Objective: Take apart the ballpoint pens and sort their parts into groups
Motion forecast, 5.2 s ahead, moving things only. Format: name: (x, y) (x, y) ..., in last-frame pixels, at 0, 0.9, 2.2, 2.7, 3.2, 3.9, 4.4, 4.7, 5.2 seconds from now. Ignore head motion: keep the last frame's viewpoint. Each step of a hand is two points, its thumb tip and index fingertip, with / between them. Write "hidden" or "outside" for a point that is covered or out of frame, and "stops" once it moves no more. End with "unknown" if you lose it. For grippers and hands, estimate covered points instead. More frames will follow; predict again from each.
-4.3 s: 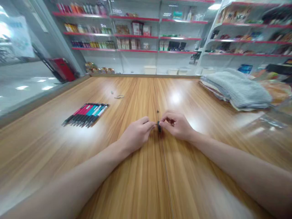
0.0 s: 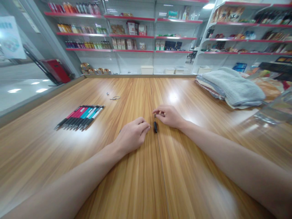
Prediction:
white ink refill: hidden hidden hidden hidden hidden (158, 132) (159, 129) (164, 123) (163, 153)
left hand: (149, 128)/(150, 130) (149, 128)/(150, 130) (151, 132)/(156, 131) (151, 132)/(156, 130) (150, 131)/(155, 131) (155, 134)/(160, 135) (155, 134)/(159, 134) (151, 131)/(155, 133) (147, 126)/(150, 130)
right hand: (158, 115)/(154, 114) (158, 116)/(154, 117) (159, 122)/(157, 123) (159, 122)/(157, 123) (163, 120)/(158, 119) (165, 134)/(164, 129) (164, 130)/(165, 131) (175, 118)/(177, 120) (171, 138)/(173, 137)

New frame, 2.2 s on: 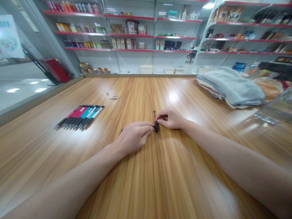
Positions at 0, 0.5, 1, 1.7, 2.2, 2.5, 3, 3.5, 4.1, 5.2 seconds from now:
white ink refill: hidden hidden hidden (158, 132) (160, 129) (164, 122) (164, 153) (151, 153) (160, 151) (161, 152)
left hand: (151, 132)/(156, 131) (151, 132)/(156, 130) (150, 131)/(155, 131) (155, 134)/(160, 135) (156, 133)/(159, 134) (152, 130)/(155, 133) (147, 126)/(151, 130) (147, 126)/(150, 129) (147, 125)/(151, 128) (144, 125)/(150, 121)
right hand: (159, 122)/(157, 123) (160, 122)/(157, 123) (163, 120)/(158, 119) (165, 134)/(164, 129) (164, 129)/(165, 130) (176, 117)/(178, 120) (171, 137)/(173, 136) (161, 150)/(154, 152) (165, 147)/(160, 153) (166, 148)/(159, 145)

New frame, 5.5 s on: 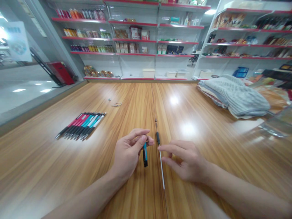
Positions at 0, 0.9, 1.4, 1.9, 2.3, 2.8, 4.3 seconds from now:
teal pen barrel: (145, 154) (169, 137) (161, 137) (168, 123) (166, 126) (168, 127) (166, 129)
left hand: (147, 137)/(149, 132) (161, 144)/(164, 143) (149, 131)/(153, 129) (144, 127)/(145, 124) (147, 129)/(153, 132) (149, 131)/(155, 122) (147, 132)/(154, 124)
right hand: (167, 160)/(159, 152) (171, 136)/(171, 137) (157, 136)/(154, 133) (161, 125)/(161, 126) (162, 128)/(160, 128) (164, 128)/(163, 128) (161, 130)/(159, 129)

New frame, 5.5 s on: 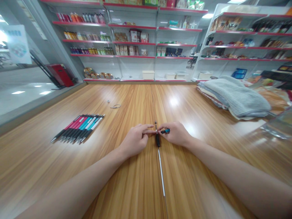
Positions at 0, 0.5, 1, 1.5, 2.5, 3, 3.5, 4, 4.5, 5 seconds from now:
teal pen barrel: (166, 131) (166, 131) (167, 131) (169, 137) (169, 137) (169, 136) (168, 133) (168, 133) (168, 130) (156, 130)
left hand: (146, 135)/(154, 127) (146, 134)/(153, 127) (145, 135)/(153, 128) (145, 137)/(155, 131) (144, 138)/(155, 134) (145, 138)/(155, 134) (147, 135)/(154, 130) (147, 135)/(154, 130) (147, 134)/(153, 130) (153, 133)/(156, 130)
right hand: (161, 132)/(159, 131) (161, 132)/(159, 131) (162, 133)/(160, 133) (164, 141)/(162, 141) (163, 141)/(161, 141) (163, 138)/(161, 138) (163, 135)/(160, 134) (163, 135)/(159, 134) (162, 133)/(160, 131) (161, 134)/(152, 128)

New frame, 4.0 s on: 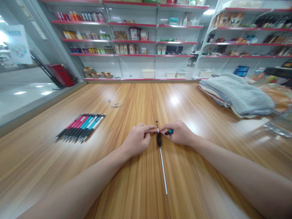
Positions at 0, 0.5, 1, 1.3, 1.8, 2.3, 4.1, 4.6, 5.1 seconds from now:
teal pen barrel: (170, 132) (170, 129) (158, 129) (156, 129) (151, 148) (145, 162) (152, 168) stops
left hand: (148, 133)/(155, 129) (149, 133)/(155, 129) (155, 132)/(158, 129) (154, 129)/(153, 129) (147, 147)/(142, 155) (147, 149)/(149, 145) unknown
right hand: (165, 134)/(161, 132) (164, 131)/(161, 130) (163, 133)/(154, 127) (162, 130)/(159, 129) (167, 125)/(164, 124) (166, 126)/(166, 131) (166, 125)/(170, 132) stops

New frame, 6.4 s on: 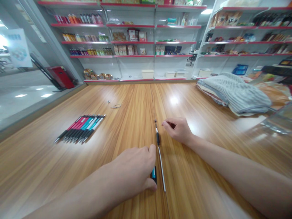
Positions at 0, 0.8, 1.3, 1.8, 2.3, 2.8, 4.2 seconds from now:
white and black ballpoint pen: (95, 128) (95, 128) (103, 124) (108, 122) (148, 125) (149, 126) (144, 134)
left hand: (157, 187)/(154, 165) (134, 135)/(123, 133) (111, 123)/(105, 123) (109, 124)/(106, 125) (146, 128)/(146, 130) (144, 130)/(153, 126) (147, 138)/(153, 135)

